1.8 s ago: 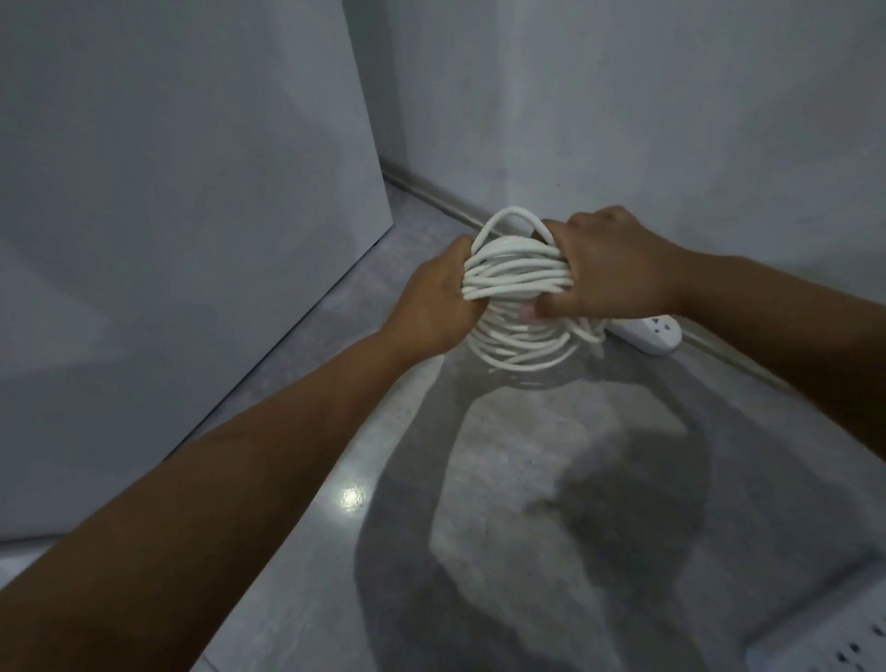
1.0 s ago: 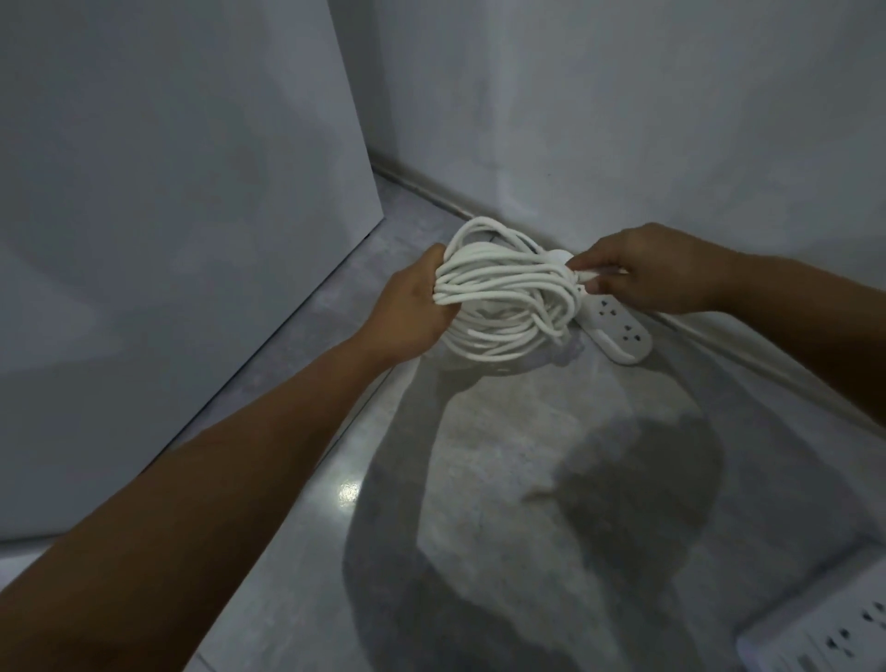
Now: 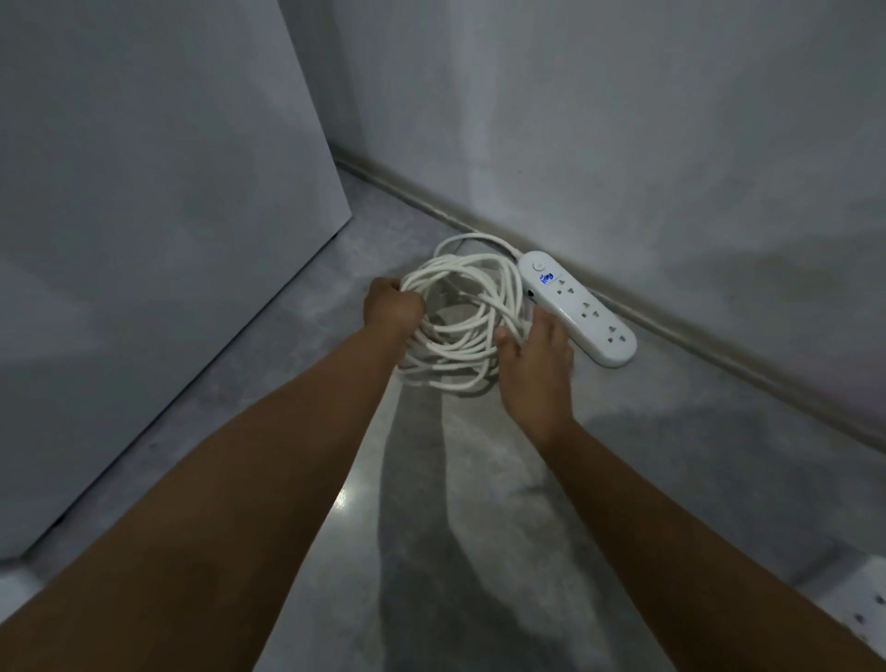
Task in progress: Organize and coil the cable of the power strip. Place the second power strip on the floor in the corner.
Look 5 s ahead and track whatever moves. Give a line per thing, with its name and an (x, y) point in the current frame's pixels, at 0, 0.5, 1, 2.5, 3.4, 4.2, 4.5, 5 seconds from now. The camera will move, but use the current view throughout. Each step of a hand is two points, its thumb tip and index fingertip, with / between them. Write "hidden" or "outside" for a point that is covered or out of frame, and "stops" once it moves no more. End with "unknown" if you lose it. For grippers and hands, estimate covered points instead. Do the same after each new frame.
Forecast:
long white coiled power strip cable: (461, 313) (466, 301) (465, 297) (450, 303) (460, 314) (467, 331) stops
left hand: (416, 305)/(414, 296) (421, 309)/(413, 299) (423, 304)/(388, 287) (418, 285)/(386, 273) (429, 300)/(393, 295) (432, 453)/(387, 392) (562, 575)/(505, 462) outside/(774, 632)
right hand: (502, 329)/(532, 306) (517, 288)/(522, 283) (495, 313)/(525, 270) (474, 355)/(505, 304) (490, 361)/(510, 308) (588, 466)/(616, 391) (718, 600)/(747, 479) outside

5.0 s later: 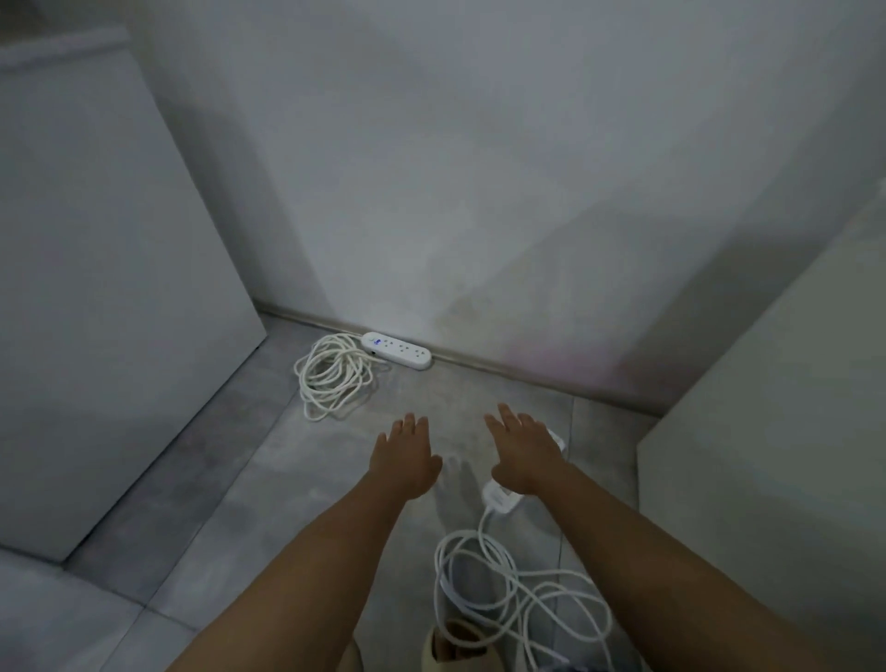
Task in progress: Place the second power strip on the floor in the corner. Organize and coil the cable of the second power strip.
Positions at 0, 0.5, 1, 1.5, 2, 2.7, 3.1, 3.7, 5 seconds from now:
rectangular white power strip: (507, 492) (520, 468) (522, 469) (519, 458) (513, 400) (513, 381) stops
left hand: (439, 451)/(420, 411) (476, 477)/(457, 437) (523, 514)/(497, 479) (506, 492)/(493, 454) (480, 409)/(488, 376) (474, 382)/(483, 360) (470, 381)/(477, 361) (484, 437)/(488, 402) (537, 663)/(525, 609)
right hand: (497, 465)/(488, 410) (531, 478)/(519, 431) (544, 477)/(523, 435) (538, 458)/(523, 429) (533, 420)/(535, 387) (528, 402)/(541, 377) (527, 396)/(541, 374) (567, 428)/(570, 393) (568, 569)/(571, 539)

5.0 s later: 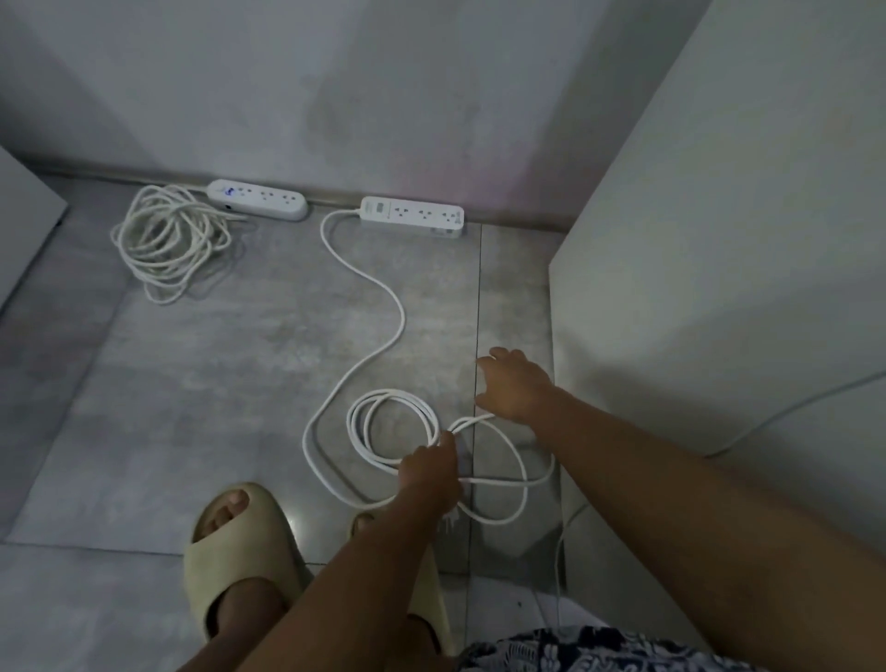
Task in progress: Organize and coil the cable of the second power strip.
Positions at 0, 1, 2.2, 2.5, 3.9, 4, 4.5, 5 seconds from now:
white power strip cable with plug: (422, 443) (379, 349) (366, 345) (363, 333) (323, 349) (333, 355) (341, 353) (293, 355)
left hand: (458, 481)/(444, 440) (371, 305)/(349, 300) (319, 310)/(305, 308) (292, 335)/(296, 348) (414, 326)/(423, 350) (388, 369)/(386, 378) (390, 256)/(360, 286) (305, 120)/(279, 189)
right hand: (479, 394)/(483, 367) (448, 348)/(454, 338) (486, 320)/(469, 324) (453, 269)/(449, 289) outside outside (468, 58)/(436, 58) (342, 150)/(368, 255)

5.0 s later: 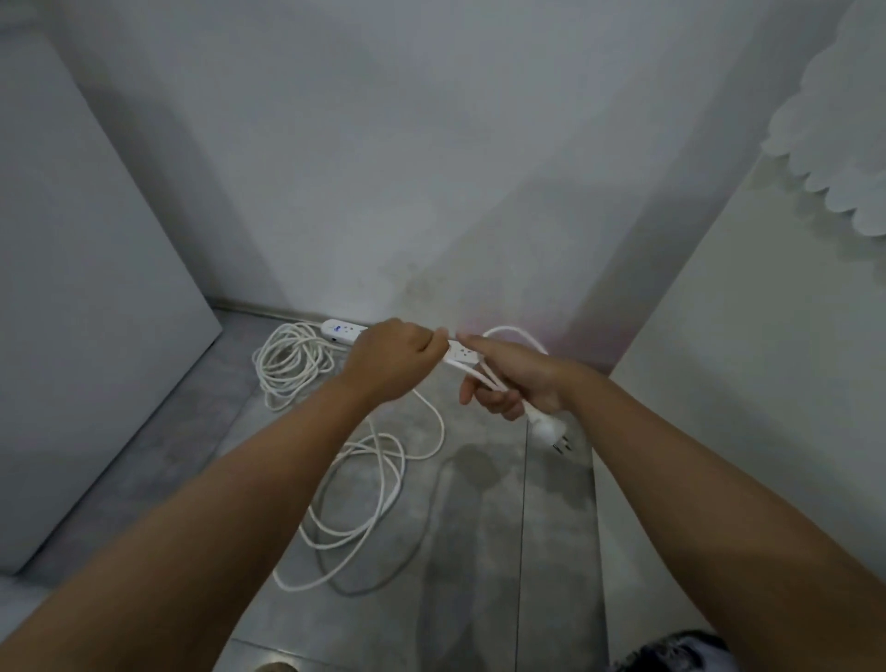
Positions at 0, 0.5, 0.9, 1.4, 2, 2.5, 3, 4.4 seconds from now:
white power strip cable with plug: (381, 464) (410, 359) (459, 421) (516, 476) (423, 409) (421, 393) (425, 369) (446, 346)
left hand: (441, 321)/(416, 355) (406, 324)/(409, 394) (444, 453)/(436, 443) (504, 469)/(452, 466) (420, 308)/(393, 350) (405, 307)/(430, 321) (362, 279)/(384, 336) (423, 329)/(407, 344)
right hand: (458, 335)/(467, 399) (442, 284)/(478, 317) (558, 219)/(578, 251) (512, 310)/(528, 325) (435, 350)/(440, 364) (418, 334)/(458, 359) (431, 320)/(445, 337) (450, 338)/(452, 364)

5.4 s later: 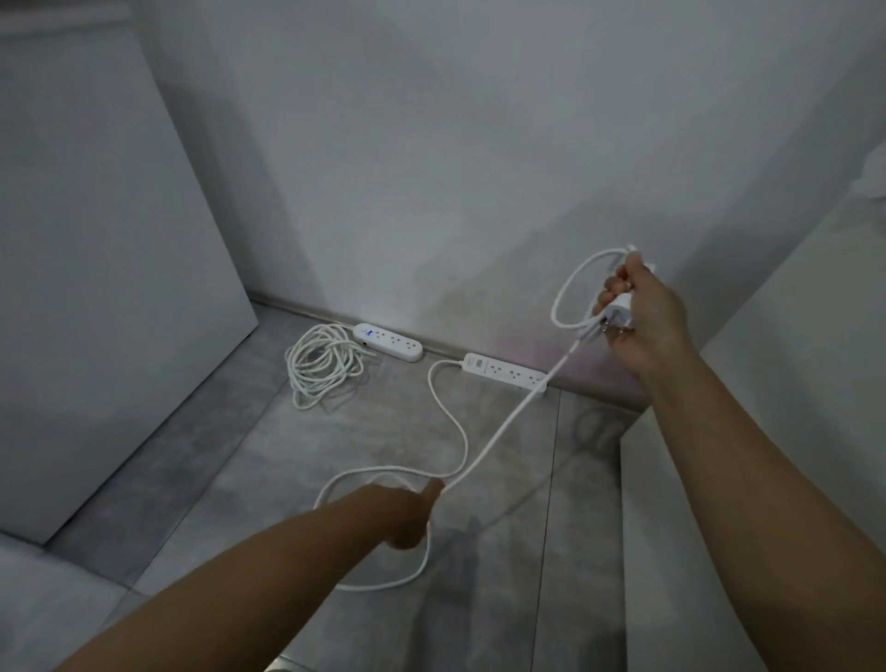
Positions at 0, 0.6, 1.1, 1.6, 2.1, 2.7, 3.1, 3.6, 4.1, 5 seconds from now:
white power strip cable with plug: (574, 326) (501, 369) (446, 399) (461, 343) (567, 290) (483, 383) (480, 346) (544, 302) (579, 341) (497, 415)
left hand: (427, 523)/(441, 473) (496, 366)/(471, 367) (444, 314)/(432, 336) (397, 319)/(451, 371) (484, 473)/(466, 487) (476, 329)/(457, 343) (425, 326)/(404, 353) (500, 458)/(485, 467) (494, 407)/(499, 408) (460, 349)/(471, 341)
right hand: (626, 256)/(620, 272) (518, 306)/(506, 359) (463, 378)/(471, 384) (502, 296)/(498, 309) (587, 255)/(587, 266) (485, 341)/(489, 368) (519, 326)/(525, 324) (591, 264)/(586, 270) (559, 327)/(563, 317) (476, 411)/(492, 419)

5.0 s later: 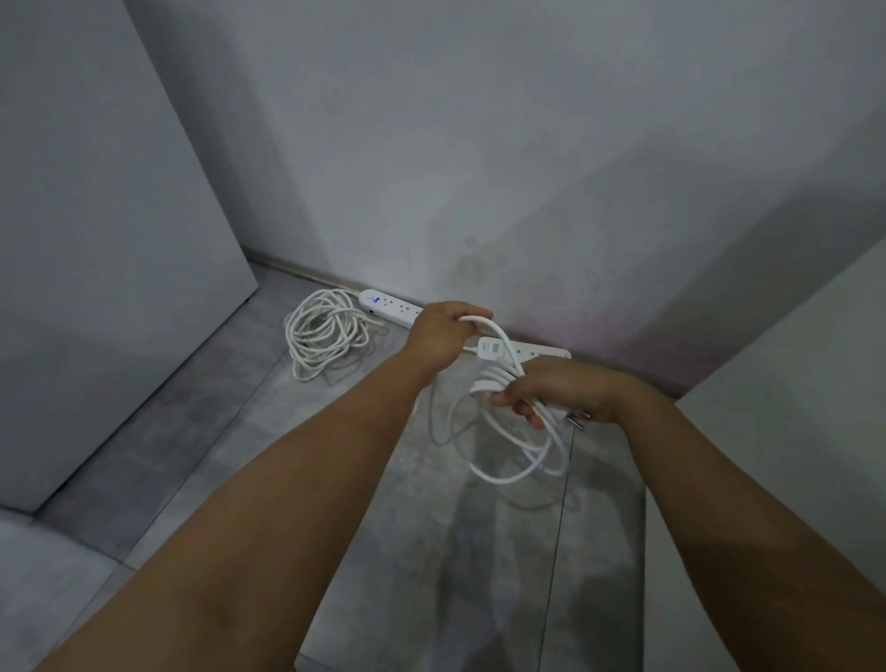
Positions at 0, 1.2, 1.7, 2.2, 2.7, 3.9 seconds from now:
white power strip cable with plug: (515, 405) (468, 311) (455, 355) (462, 366) (469, 368) (468, 372)
left hand: (475, 325)/(488, 315) (426, 309)/(460, 320) (443, 371)/(444, 368) (454, 382)/(424, 385) (476, 387)/(448, 347) (471, 410)/(459, 382)
right hand: (492, 400)/(510, 410) (485, 316)/(490, 318) (469, 370)/(462, 372) (485, 368)/(495, 364) (491, 374)/(497, 367) (499, 396)/(495, 399)

